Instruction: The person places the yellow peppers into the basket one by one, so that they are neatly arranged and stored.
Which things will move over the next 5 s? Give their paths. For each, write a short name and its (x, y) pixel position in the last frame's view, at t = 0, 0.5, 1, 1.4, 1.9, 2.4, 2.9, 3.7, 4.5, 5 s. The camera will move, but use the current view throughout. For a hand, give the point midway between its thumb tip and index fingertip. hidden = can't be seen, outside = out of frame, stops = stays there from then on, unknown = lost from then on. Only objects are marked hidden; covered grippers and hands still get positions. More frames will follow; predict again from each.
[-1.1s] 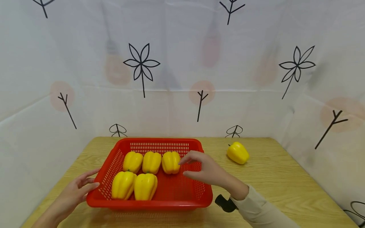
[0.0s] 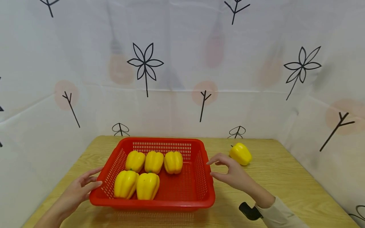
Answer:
yellow bell pepper: (241, 154) (241, 154) (241, 154) (241, 154) (241, 154) (239, 154) (239, 158) (235, 164) (226, 153) (216, 151)
right hand: (214, 170) (224, 170) (233, 170) (239, 166) (245, 158) (247, 155) (243, 155) (239, 160) (232, 149) (222, 147)

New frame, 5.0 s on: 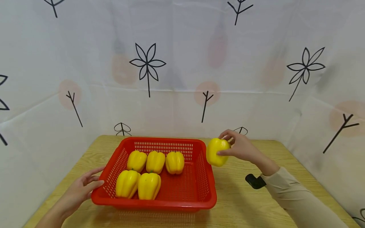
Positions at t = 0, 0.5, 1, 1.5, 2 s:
yellow bell pepper: (218, 152) (203, 152) (187, 154) (175, 167) (173, 182)
right hand: (224, 148) (208, 147) (191, 149) (178, 160) (177, 174)

